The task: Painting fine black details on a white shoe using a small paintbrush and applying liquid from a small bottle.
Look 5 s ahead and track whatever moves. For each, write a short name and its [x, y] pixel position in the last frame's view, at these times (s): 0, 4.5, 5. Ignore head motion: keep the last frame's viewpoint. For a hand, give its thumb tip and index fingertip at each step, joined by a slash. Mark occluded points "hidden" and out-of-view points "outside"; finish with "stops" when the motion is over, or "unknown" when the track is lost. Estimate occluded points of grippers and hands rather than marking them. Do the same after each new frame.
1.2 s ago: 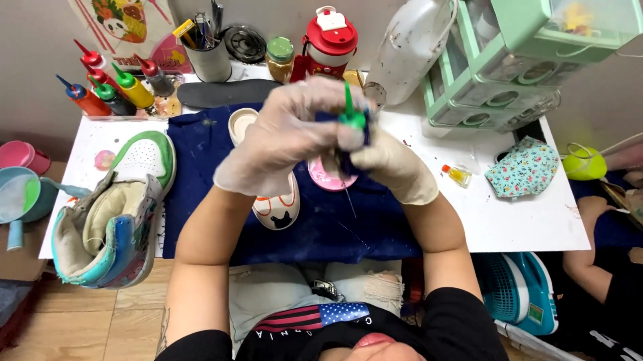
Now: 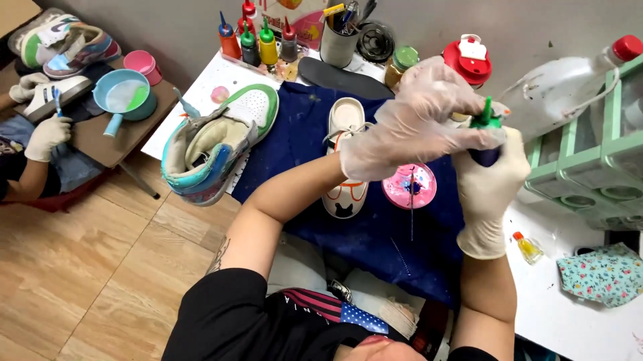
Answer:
dark blue paint bottle with green nozzle: [486, 138] [289, 94] [289, 94]
left hand: [500, 159]/[501, 131] [276, 21]/outside [293, 42]/outside
right hand: [463, 140]/[470, 144] [489, 225]/[466, 207] [415, 215]/[397, 206]

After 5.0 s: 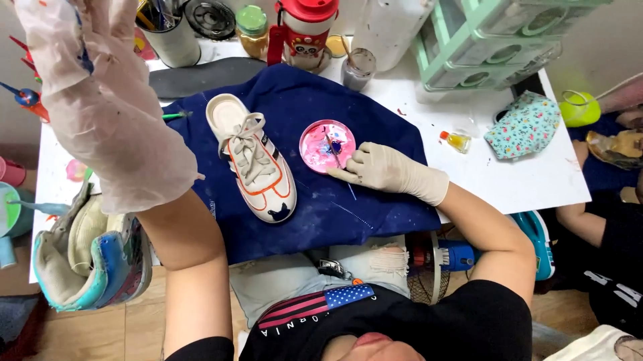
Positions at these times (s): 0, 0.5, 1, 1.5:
small paintbrush with blue handle: [339, 163] [385, 124] [384, 155] [408, 138]
left hand: [77, 96]/outside [137, 72]/[123, 40] [252, 110]/[254, 103] [297, 215]/[297, 189]
right hand: [350, 166]/[331, 169] [395, 111]/[378, 124] [389, 133]/[388, 146] [425, 118]/[405, 128]

